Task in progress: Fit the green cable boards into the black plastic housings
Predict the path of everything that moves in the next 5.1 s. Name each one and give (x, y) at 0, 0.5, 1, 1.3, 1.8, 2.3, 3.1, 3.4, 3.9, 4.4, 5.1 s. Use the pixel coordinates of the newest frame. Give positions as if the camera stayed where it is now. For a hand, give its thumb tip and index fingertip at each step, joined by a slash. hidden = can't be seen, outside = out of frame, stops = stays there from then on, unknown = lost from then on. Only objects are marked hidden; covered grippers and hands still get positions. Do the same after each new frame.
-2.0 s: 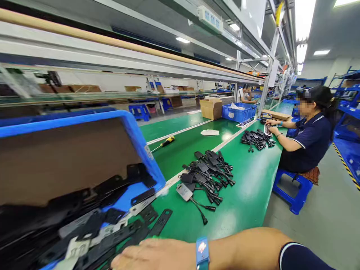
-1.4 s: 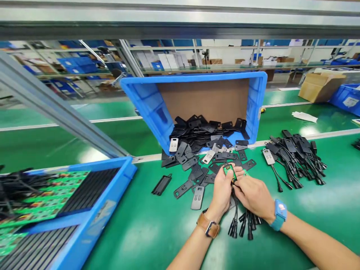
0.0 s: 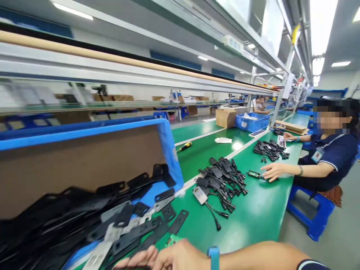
green circuit board with black cables: outside outside outside outside outside outside (144, 266) (143, 266) outside hidden hidden
black plastic housing shell: (135, 268) outside outside outside outside outside (143, 269) (142, 268) outside outside outside
black plastic housing cover: (178, 221) (178, 221) (178, 221) (178, 221) (178, 221) (184, 227) (170, 237) (161, 244) (156, 259) outside outside
right hand: outside outside outside outside outside (180, 230)/(188, 218) (157, 247)/(162, 230) outside/(154, 227) outside/(151, 240) outside/(135, 265) (157, 258)/(150, 266)

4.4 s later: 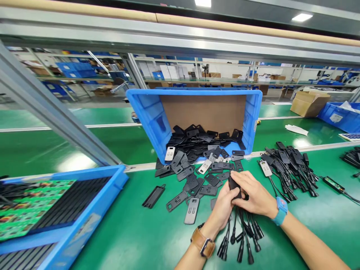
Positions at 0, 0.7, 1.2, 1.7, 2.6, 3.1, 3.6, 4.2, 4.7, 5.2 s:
black plastic housing shell: (234, 187) (238, 187) (239, 185) (280, 158) hidden hidden hidden hidden hidden hidden
black plastic housing cover: (235, 185) (238, 186) (239, 184) (282, 157) (286, 162) stops
black housing with green cable board: (334, 184) (334, 184) (334, 184) (334, 184) (328, 157) (244, 180) (234, 184) (207, 175) (215, 178) (218, 180)
left hand: (241, 188)/(241, 183) (246, 189)/(245, 181) (248, 189)/(246, 184) (240, 182)/(240, 181) (242, 183)/(241, 182) (243, 185)/(250, 191) (229, 178)/(241, 180) (207, 170)/(215, 170) (214, 172)/(222, 171) (217, 172)/(226, 173)
right hand: (235, 200)/(229, 175) (239, 180)/(231, 182) (241, 176)/(235, 181) (283, 148)/(278, 157) (316, 160)/(323, 154) (239, 178)/(240, 172) (250, 172)/(240, 174) (228, 198)/(224, 186) (228, 181)/(224, 180) (235, 181)/(231, 171)

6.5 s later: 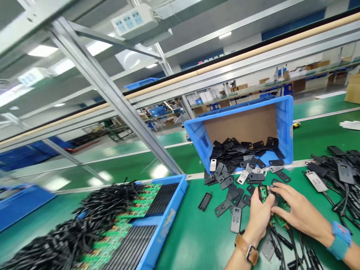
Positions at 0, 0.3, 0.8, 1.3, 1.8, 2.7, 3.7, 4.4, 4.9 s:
black housing with green cable board: (263, 194) (264, 195) (269, 198) (271, 197) (274, 197) (276, 195) stops
left hand: (273, 192)/(270, 187) (261, 186)/(270, 190) (265, 187)/(271, 195) (278, 196)/(277, 194) (284, 197)/(281, 196) (286, 198)/(286, 198) (284, 200)/(287, 204) (285, 201)/(288, 201) (286, 201)/(286, 194)
right hand: (273, 207)/(270, 190) (275, 207)/(269, 187) (273, 209)/(264, 189) (276, 194)/(270, 184) (278, 190)/(274, 190) (280, 186)/(274, 189) (281, 183)/(271, 190) (280, 182)/(271, 185) (278, 194)/(269, 186)

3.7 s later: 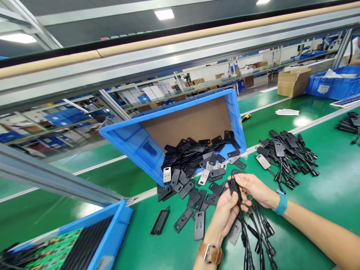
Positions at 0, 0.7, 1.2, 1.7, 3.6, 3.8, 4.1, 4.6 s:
black housing with green cable board: (234, 188) (235, 189) (234, 188) (235, 186) hidden (238, 187) (240, 191) (226, 184)
black plastic housing cover: (234, 187) (235, 188) (234, 188) (235, 185) hidden (239, 186) (241, 191) (228, 184)
left hand: (240, 192)/(243, 195) (241, 192)/(244, 191) (241, 193)/(243, 185) (244, 191)/(243, 186) unknown
right hand: (235, 178)/(229, 186) (235, 177)/(229, 182) (233, 189)/(227, 183) (236, 179)/(230, 178) unknown

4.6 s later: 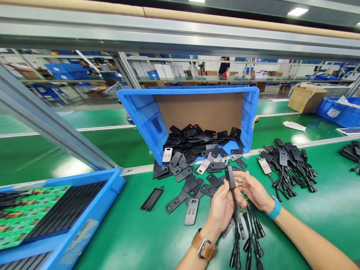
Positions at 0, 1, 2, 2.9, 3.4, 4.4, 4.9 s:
black housing with green cable board: (230, 178) (267, 152) (237, 181) hidden hidden hidden hidden
black plastic housing cover: (231, 178) (268, 152) (237, 181) hidden hidden hidden hidden
black plastic housing shell: (152, 199) (152, 199) (152, 199) (152, 199) (150, 201) (145, 207) (177, 198)
pile of black housings with cables: (288, 166) (288, 166) (288, 166) (292, 162) (317, 160) (353, 161) (353, 161)
left hand: (230, 179)/(239, 187) (231, 178)/(235, 177) (232, 180)/(236, 174) (219, 172)/(222, 170) (222, 172)/(224, 170) (175, 181)/(166, 187) unknown
right hand: (245, 171)/(230, 177) (269, 152)/(260, 155) (238, 179)/(233, 182) (257, 160)/(261, 150) (281, 156)/(283, 147) (238, 176)/(235, 170) (232, 197)/(234, 191)

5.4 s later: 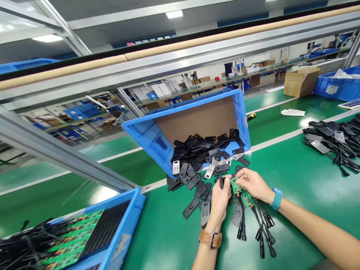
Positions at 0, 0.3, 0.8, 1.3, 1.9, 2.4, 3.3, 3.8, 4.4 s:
black plastic housing shell: (211, 191) (226, 184) (227, 184) (228, 185) (218, 185) (217, 184) (221, 182) (227, 185) (232, 185)
green circuit board with black cables: (235, 186) (237, 182) (239, 179) (239, 180) (227, 184) (224, 181) (230, 179) (235, 180) (234, 183)
right hand: (235, 182)/(236, 180) (238, 176)/(235, 175) (238, 176)/(235, 178) (240, 177)/(241, 183) (251, 153)/(252, 155) (234, 195)/(232, 183) (238, 189)/(237, 189) (240, 190)/(238, 191) (239, 192)/(236, 194)

